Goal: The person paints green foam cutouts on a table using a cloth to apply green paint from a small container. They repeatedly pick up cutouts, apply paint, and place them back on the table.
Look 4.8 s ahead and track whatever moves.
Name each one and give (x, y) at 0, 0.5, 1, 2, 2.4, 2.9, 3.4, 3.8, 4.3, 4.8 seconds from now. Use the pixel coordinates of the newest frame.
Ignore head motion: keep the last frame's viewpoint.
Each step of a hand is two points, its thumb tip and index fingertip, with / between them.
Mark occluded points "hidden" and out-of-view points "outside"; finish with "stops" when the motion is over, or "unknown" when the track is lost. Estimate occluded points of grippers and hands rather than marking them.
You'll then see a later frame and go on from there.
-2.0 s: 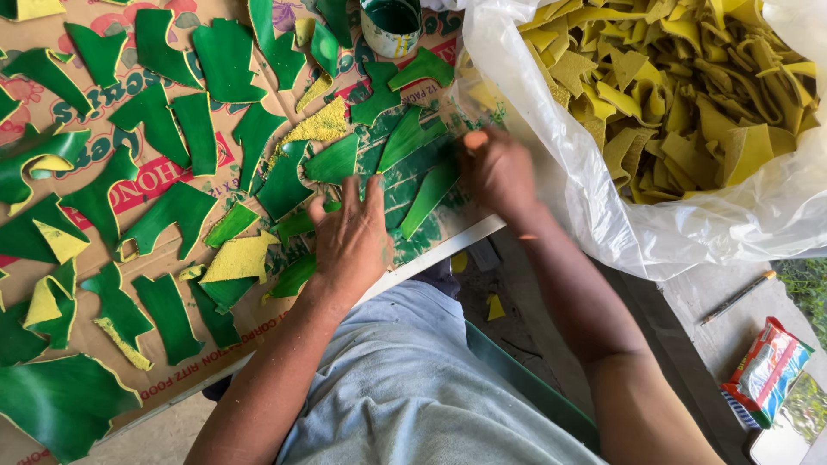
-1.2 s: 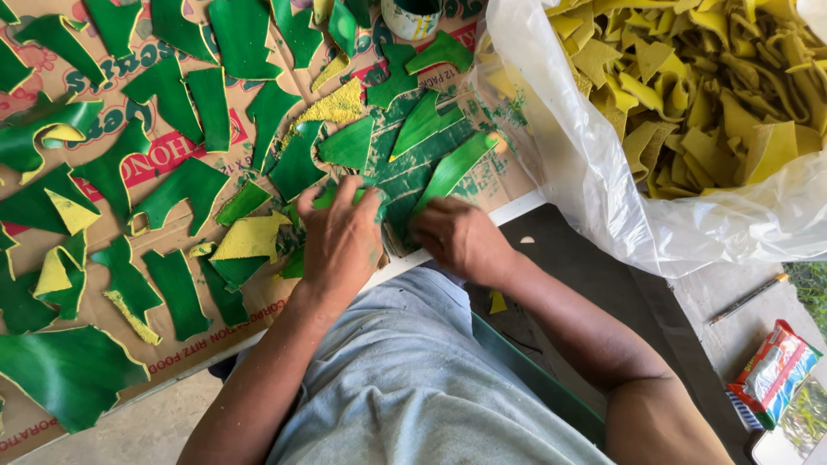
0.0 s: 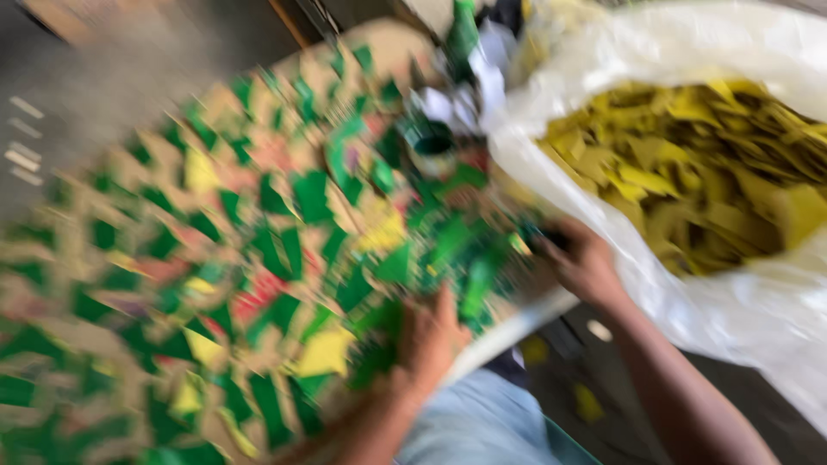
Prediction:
green paint-soaked cloth: (532, 235) (549, 225) (519, 213) (527, 230) (557, 204) (584, 179) (648, 128) (637, 131) (634, 143) (576, 284)
long green foam strip: (479, 282) (511, 281) (287, 304) (408, 241) (395, 244) (458, 246) (483, 218) (485, 209) (504, 216) (504, 216)
left hand: (463, 325)/(448, 277) (470, 316)/(458, 268) (284, 345)/(249, 323) (383, 282)/(364, 266) (367, 285)/(349, 269) (447, 281)/(436, 257) (466, 260)/(452, 243) (476, 256)/(460, 215) (483, 250)/(470, 201) (493, 203)/(493, 178)
right hand: (537, 242)/(539, 229) (556, 237)/(554, 228) (524, 215)/(522, 209) (534, 231)/(530, 224) (567, 205)/(564, 199) (588, 183)/(588, 178) (657, 124)/(654, 120) (645, 130)/(644, 132) (639, 149)/(638, 146) (582, 284)/(577, 277)

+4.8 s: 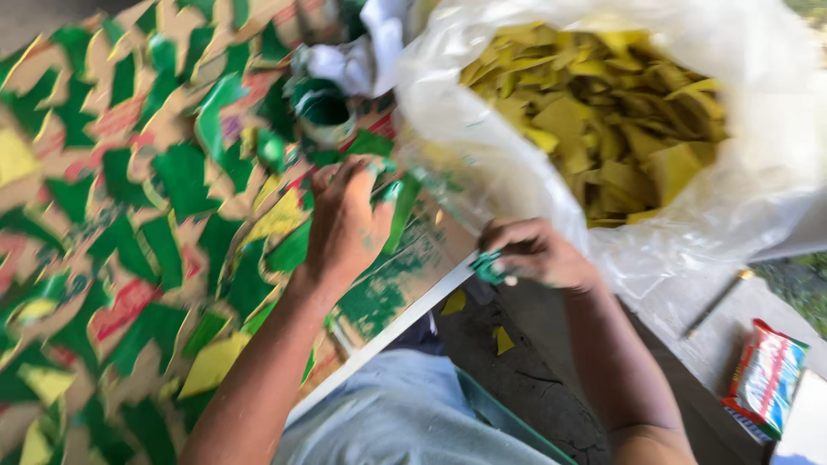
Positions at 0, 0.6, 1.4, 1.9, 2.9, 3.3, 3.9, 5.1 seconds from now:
green paint-soaked cloth: (488, 267) (489, 211) (462, 217) (460, 209) (455, 193) (437, 193) (442, 194) (467, 169)
left hand: (391, 192)/(387, 165) (485, 101)/(470, 69) (485, 116)/(453, 59) (582, 140)/(582, 144) (443, 275)/(455, 255) (416, 304)/(424, 272) (436, 272)/(438, 264) (457, 259)/(463, 239)
right hand: (494, 267)/(489, 261) (496, 213)/(494, 205) (469, 224)/(465, 215) (475, 224)/(465, 212) (463, 194)/(459, 185) (445, 195)/(441, 188) (447, 199)/(440, 191) (477, 168)/(467, 156)

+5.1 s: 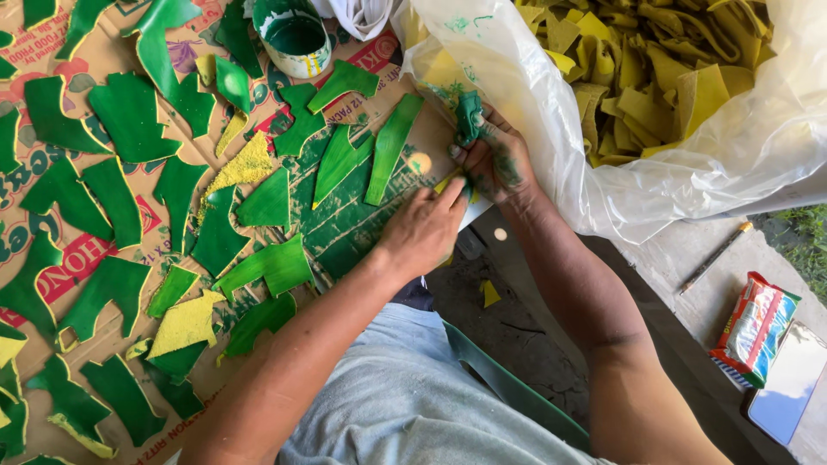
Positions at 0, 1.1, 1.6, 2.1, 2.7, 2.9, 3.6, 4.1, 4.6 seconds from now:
green paint-soaked cloth: (468, 118) (451, 129) (450, 136) (439, 143) (447, 139) (448, 137) (459, 136) (458, 130) (466, 136)
small yellow-green foam cutout: (451, 187) (463, 190) (455, 201) (458, 209) (458, 209) (453, 217) (469, 215) (456, 212) (507, 322)
left hand: (451, 219)/(459, 197) (435, 231)/(438, 209) (434, 244)/(434, 235) (432, 240)/(440, 214) (426, 276)/(438, 245) (422, 297)/(419, 291) (453, 225)/(459, 211) (436, 242)/(431, 203) (476, 324)/(472, 319)
right hand: (479, 116)/(468, 103) (456, 135)/(454, 130) (456, 137)/(452, 131) (445, 148)/(447, 144) (453, 143)/(453, 136) (452, 141)/(451, 135) (469, 134)/(461, 126) (470, 130)/(461, 123) (475, 135)/(468, 131)

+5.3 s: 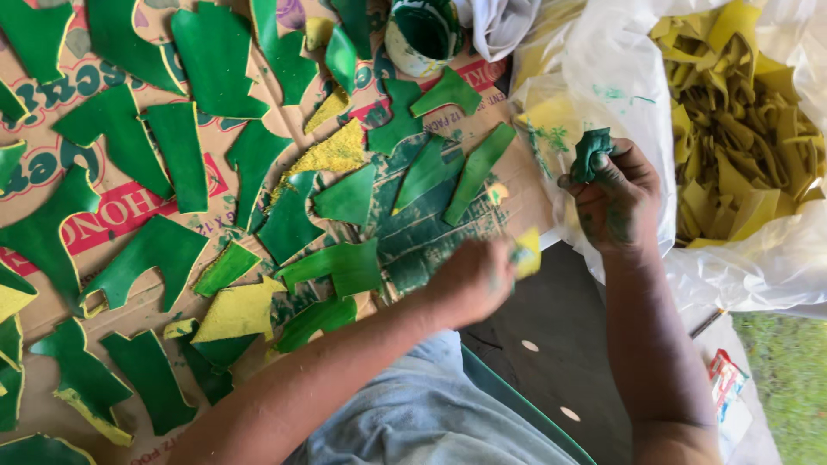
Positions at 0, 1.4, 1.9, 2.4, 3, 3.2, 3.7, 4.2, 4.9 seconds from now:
green paint-soaked cloth: (592, 154) (517, 180) (509, 213) (476, 257) (492, 242) (485, 246) (537, 222) (531, 219) (513, 200)
small yellow-green foam cutout: (526, 253) (496, 232) (496, 221) (504, 220) (503, 209) (528, 216) (509, 225) (486, 225) (484, 207)
left hand: (514, 271)/(506, 258) (480, 262)/(491, 254) (473, 267)/(471, 261) (452, 259)/(460, 248) (451, 244)/(457, 209) (458, 244)/(463, 214) (489, 256)/(503, 219) (456, 267)/(461, 250) (454, 253)/(456, 254)
right hand: (601, 158)/(600, 150) (531, 183)/(525, 172) (513, 229)/(512, 223) (503, 251)/(493, 238) (496, 266)/(490, 257) (490, 266)/(491, 253) (539, 225)/(530, 218) (528, 225)/(527, 212) (507, 221)/(505, 212)

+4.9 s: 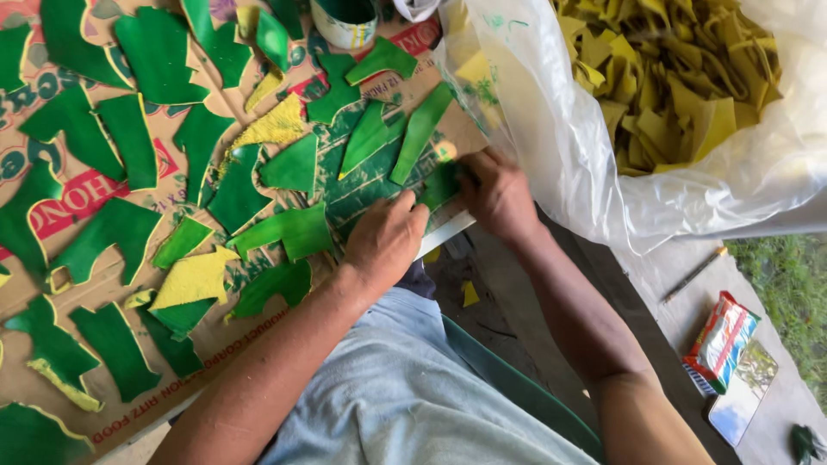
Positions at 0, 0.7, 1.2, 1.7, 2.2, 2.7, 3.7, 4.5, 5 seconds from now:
green paint-soaked cloth: (463, 174) (452, 182) (486, 168) (421, 227) (472, 254) (418, 223) (424, 221) (439, 226) (459, 162)
small yellow-green foam cutout: (439, 186) (438, 204) (455, 191) (449, 189) (437, 202) (436, 186) (442, 189) (423, 201) (429, 203)
left hand: (414, 232)/(415, 232) (412, 238)/(416, 238) (419, 239)/(423, 224) (387, 227)/(390, 195) (400, 242)/(394, 216) (401, 234)/(395, 197) (391, 235)/(391, 206) (398, 247)/(394, 212) (390, 235)/(388, 205)
right hand: (461, 195)/(456, 187) (458, 184)/(456, 178) (488, 176)/(486, 163) (430, 234)/(423, 219) (479, 257)/(474, 248) (426, 226)/(420, 217) (426, 223)/(423, 209) (443, 240)/(439, 223) (459, 165)/(459, 155)

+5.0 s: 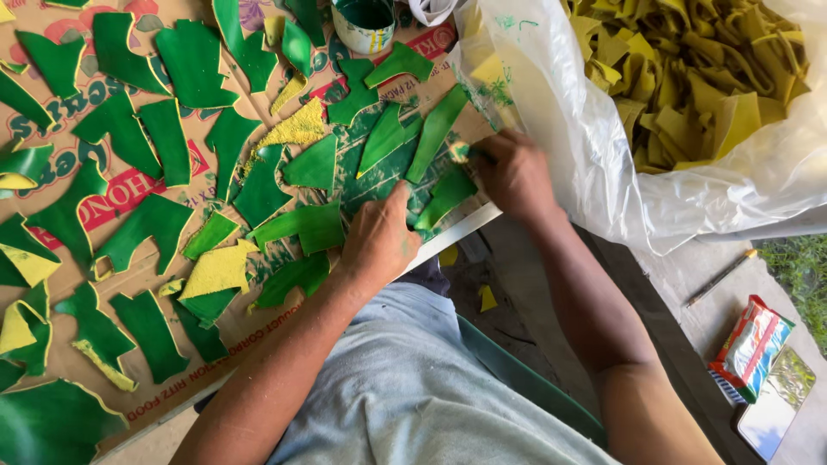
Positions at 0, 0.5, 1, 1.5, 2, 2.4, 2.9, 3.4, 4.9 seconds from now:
green paint-soaked cloth: (476, 156) (502, 144) (540, 147) (546, 100) (554, 86) (535, 116) (499, 172) (498, 182) (481, 106)
small yellow-green foam cutout: (446, 196) (449, 199) (435, 135) (427, 73) (504, 157) stops
left hand: (407, 228)/(406, 199) (415, 232)/(411, 201) (412, 170)/(403, 137) (407, 110)/(395, 71) (458, 165)/(475, 123) (452, 189)/(444, 149) (455, 256)/(448, 210) (440, 333)/(453, 271) (208, 248)/(200, 225)
right hand: (476, 160)/(476, 150) (498, 149)/(498, 137) (542, 149)/(544, 145) (543, 100)/(543, 94) (560, 88)/(559, 84) (535, 116)/(536, 111) (503, 176)/(499, 169) (500, 187)/(497, 180) (482, 110)/(485, 104)

